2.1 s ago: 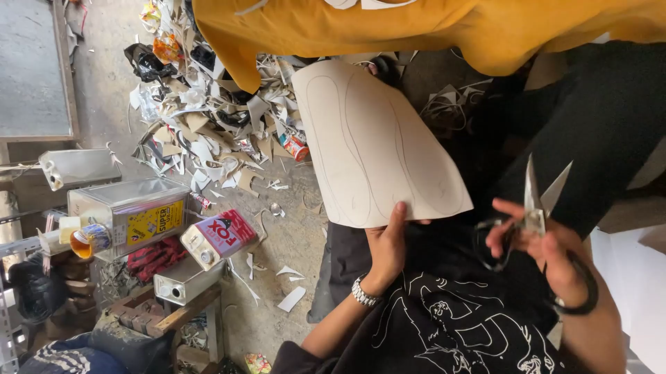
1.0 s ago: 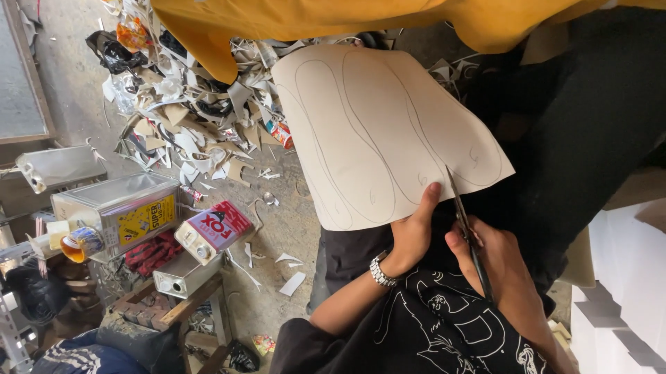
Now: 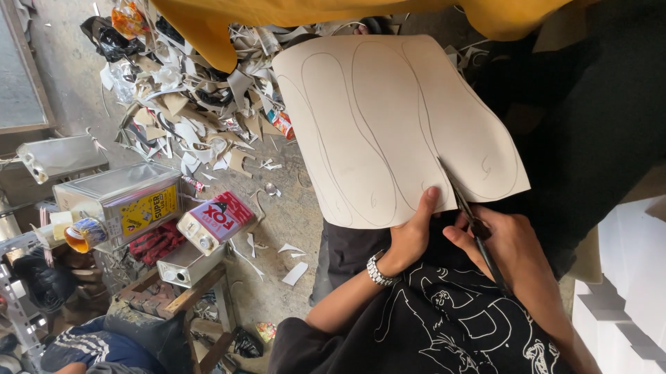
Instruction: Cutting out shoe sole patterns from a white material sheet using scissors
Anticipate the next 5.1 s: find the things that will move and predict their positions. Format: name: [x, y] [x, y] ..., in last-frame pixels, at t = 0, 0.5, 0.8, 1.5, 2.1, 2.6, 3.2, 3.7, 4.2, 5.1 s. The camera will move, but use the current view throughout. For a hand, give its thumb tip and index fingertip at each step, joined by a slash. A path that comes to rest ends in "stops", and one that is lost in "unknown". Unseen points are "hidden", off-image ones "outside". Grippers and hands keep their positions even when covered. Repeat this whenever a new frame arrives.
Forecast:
black-handled scissors: [468, 215] [462, 215] [463, 218] [458, 213] [459, 217] [457, 211] [448, 194] [455, 191] [456, 190] [463, 175]
large white sheet with sole outlines: [393, 130] [390, 134] [387, 137] [387, 134] [388, 134] [397, 118] [399, 116] [398, 120] [396, 117] [403, 119]
left hand: [432, 188]/[433, 202] [433, 189]/[434, 195] [436, 190]/[435, 200] [432, 195]/[433, 218] [443, 187]/[441, 201] [409, 223]/[391, 196] [373, 215]/[403, 165] [392, 208]/[425, 178] [397, 209]/[429, 174] [404, 219]/[436, 185]
right hand: [444, 230]/[460, 236] [429, 224]/[460, 238] [439, 229]/[460, 243] [430, 214]/[446, 224] [428, 207]/[440, 225] [423, 202]/[443, 214] [417, 201]/[434, 197] [436, 197]/[444, 194] [435, 194]/[445, 199] [436, 177]/[446, 183]

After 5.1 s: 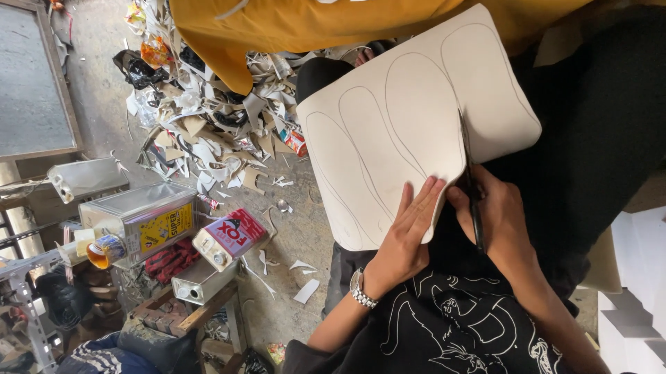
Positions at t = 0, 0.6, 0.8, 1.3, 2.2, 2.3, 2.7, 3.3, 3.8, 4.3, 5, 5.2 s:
black-handled scissors: [470, 182] [470, 178] [474, 174] [471, 171] [473, 155] [474, 152] [474, 147] [474, 142] [473, 135] [472, 131] [470, 123] [470, 122]
large white sheet with sole outlines: [410, 130] [413, 127] [412, 127] [401, 139] [381, 121] [378, 122] [374, 124] [364, 125] [361, 126] [360, 129] [351, 135] [348, 138]
left hand: [415, 225]/[443, 190] [428, 224]/[441, 192] [429, 223]/[441, 192] [428, 97]/[381, 51] [423, 75]/[385, 65] [420, 74]/[386, 64] [420, 71]/[390, 66] [417, 76]/[414, 65] [417, 79]/[416, 64] [417, 82]/[416, 67] [417, 84]/[407, 76] [415, 85]/[414, 68]
right hand: [444, 185]/[454, 190] [441, 179]/[459, 181] [445, 175]/[462, 182] [445, 188]/[467, 185] [447, 176]/[478, 173] [449, 177]/[479, 170] [449, 173]/[474, 166] [450, 170]/[478, 163] [447, 166]/[482, 159] [448, 163]/[480, 145] [446, 154]/[486, 145] [446, 157]/[487, 144]

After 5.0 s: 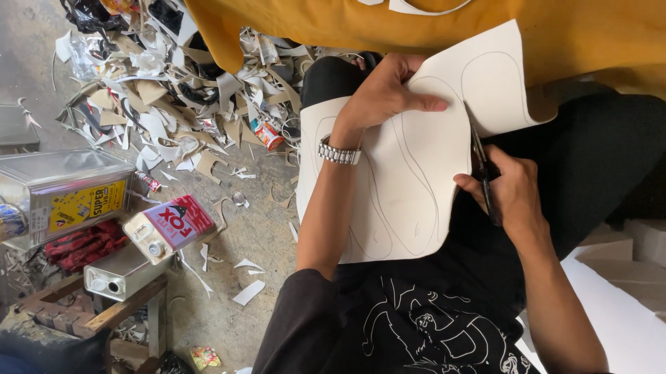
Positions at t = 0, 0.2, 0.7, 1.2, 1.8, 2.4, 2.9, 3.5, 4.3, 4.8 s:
black-handled scissors: [479, 154] [478, 153] [474, 145] [471, 136] [482, 140] [485, 150] [589, 208] [547, 227] [502, 244] [504, 245]
large white sheet with sole outlines: [416, 149] [414, 152] [403, 163] [409, 183] [409, 208] stops
white sole piece marked 5: hidden hidden hidden hidden [512, 77] [539, 60] [591, 227] [483, 198] [465, 218] [466, 221]
left hand: [450, 108]/[440, 98] [448, 109]/[449, 92] [447, 113]/[446, 87] [453, 119]/[450, 92] [526, 50]/[514, 55] [551, 8]/[533, 22] outside/[654, 170] [487, 205]/[483, 197] [481, 209]/[476, 210] [488, 221]/[472, 237]
right hand: [456, 180]/[485, 177] [455, 183]/[485, 176] [446, 170]/[474, 160] [439, 157]/[465, 147] [450, 151]/[482, 158] [455, 170]/[475, 167] [543, 208]/[562, 231] [530, 253]/[508, 195] [470, 265]/[480, 233] [476, 281]/[491, 252]

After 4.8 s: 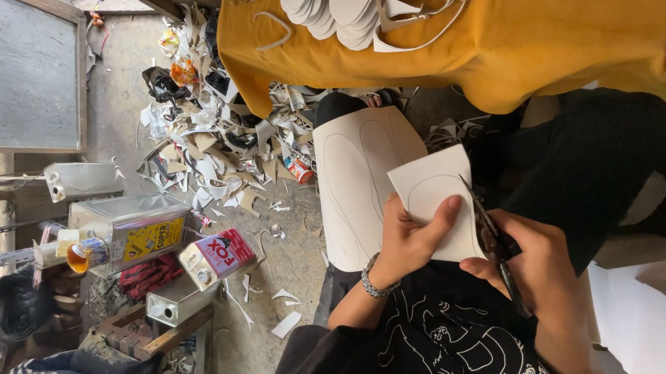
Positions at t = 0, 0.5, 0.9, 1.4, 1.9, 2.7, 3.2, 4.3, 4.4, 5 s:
black-handled scissors: [489, 231] [495, 235] [493, 238] [503, 242] [512, 246] [501, 230] [504, 234] [507, 241] [507, 241] [513, 242]
white sole piece marked 5: [439, 204] [441, 207] [444, 213] [450, 226] [457, 233] [421, 234] [433, 224] [410, 222] [409, 219] [404, 208]
left hand: [456, 201]/[448, 218] [458, 209]/[445, 232] [460, 212]/[441, 236] [467, 233]/[450, 242] [476, 248]/[452, 252] [438, 233]/[462, 230] [485, 215]/[481, 253] [470, 223]/[460, 249] [470, 224]/[461, 248] [467, 233]/[454, 246]
right hand: [462, 263]/[482, 241] [465, 269]/[487, 246] [465, 274]/[483, 238] [471, 286]/[496, 246] [476, 288]/[503, 240] [463, 256]/[490, 223] [471, 271]/[494, 240] [473, 278]/[500, 241] [475, 278]/[494, 239] [478, 286]/[501, 237]

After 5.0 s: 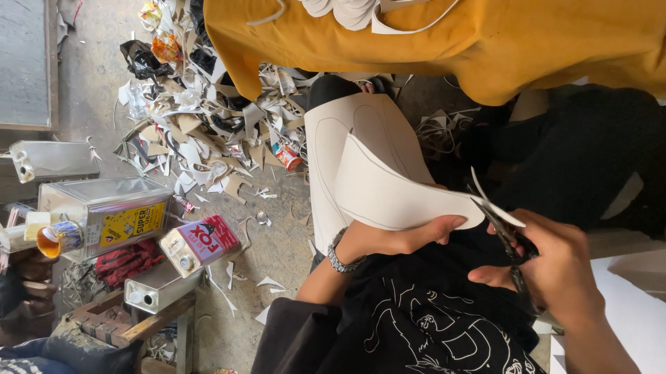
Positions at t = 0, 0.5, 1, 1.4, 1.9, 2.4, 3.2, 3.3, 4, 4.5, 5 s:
black-handled scissors: [505, 235] [505, 237] [501, 238] [497, 239] [494, 238] [490, 235] [490, 235] [491, 233] [488, 233] [495, 239] [490, 236]
white sole piece marked 5: [401, 197] [400, 176] [402, 177] [406, 177] [395, 165] [397, 161] [414, 161] [416, 165] [421, 166] [430, 166] [416, 167]
left hand: [464, 225]/[449, 238] [451, 213]/[439, 234] [451, 223]/[455, 223] [456, 228]/[457, 225] [430, 185]/[418, 186] [440, 186]/[417, 212] [458, 203]/[445, 220] [461, 206]/[462, 204] [459, 204]/[441, 216] [448, 203]/[447, 195] [442, 183]/[420, 218]
right hand: [468, 277]/[493, 229] [469, 278]/[494, 234] [470, 278]/[492, 238] [469, 279]/[487, 230] [464, 273]/[485, 238] [455, 268]/[488, 242] [463, 265]/[477, 232] [467, 263]/[474, 220] [464, 265]/[472, 223] [461, 263]/[490, 243] [455, 261]/[484, 239]

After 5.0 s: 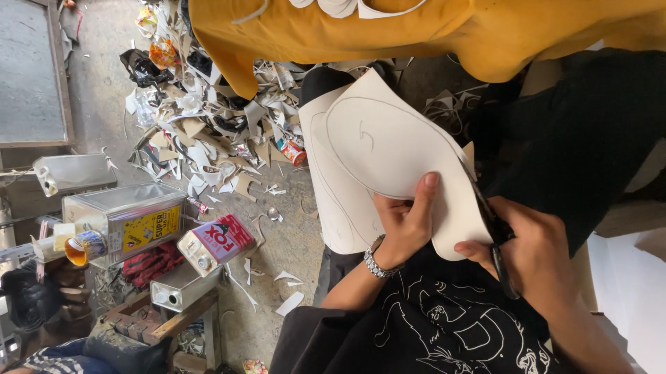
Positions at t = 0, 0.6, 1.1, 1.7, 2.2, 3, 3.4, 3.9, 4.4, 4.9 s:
white sole piece marked 5: [406, 158] [411, 159] [417, 159] [418, 166] [423, 175] [433, 188] [440, 197] [435, 194] [438, 204] [436, 208]
left hand: [433, 173]/[414, 211] [439, 182]/[440, 178] [449, 193]/[438, 210] [434, 184]/[427, 195] [440, 193]/[445, 192] [452, 207]/[445, 189] [456, 216]/[450, 197] [449, 218]/[442, 183] [444, 204]/[416, 232] [445, 205]/[436, 218]
right hand: [454, 252]/[486, 227] [454, 251]/[487, 220] [459, 249]/[494, 222] [461, 254]/[497, 230] [461, 260]/[496, 237] [466, 260]/[500, 222] [468, 262]/[497, 225] [465, 259]/[494, 224] [462, 259]/[490, 217] [464, 261]/[490, 218]

